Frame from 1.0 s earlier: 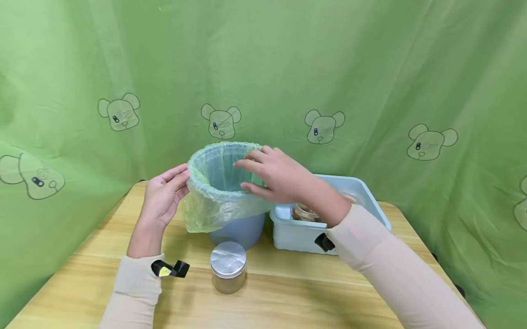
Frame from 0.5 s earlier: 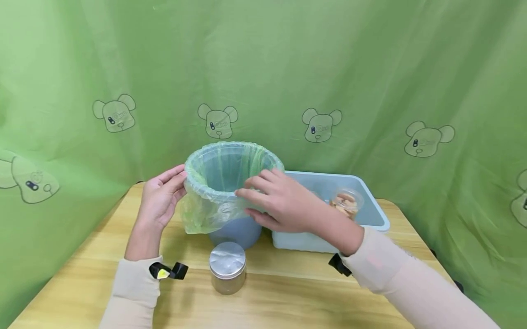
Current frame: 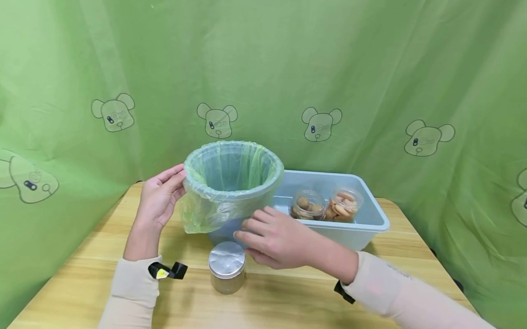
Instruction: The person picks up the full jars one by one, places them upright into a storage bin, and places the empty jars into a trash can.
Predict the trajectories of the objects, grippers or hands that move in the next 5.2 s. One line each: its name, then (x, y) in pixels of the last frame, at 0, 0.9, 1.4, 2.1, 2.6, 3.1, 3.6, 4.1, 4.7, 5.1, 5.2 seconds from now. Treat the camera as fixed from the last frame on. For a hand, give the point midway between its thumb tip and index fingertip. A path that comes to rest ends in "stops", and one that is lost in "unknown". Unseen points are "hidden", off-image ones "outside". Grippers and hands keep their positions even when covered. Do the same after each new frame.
empty clear jar with silver lid: (227, 268) (227, 268) (227, 268) (227, 270) (234, 275) (240, 278) (243, 276) (239, 257) (234, 208) (233, 178) hidden
right hand: (254, 242) (234, 270) (226, 271) (229, 271) (235, 275) (242, 278) (245, 277) (237, 255) (231, 197) (234, 164) unknown

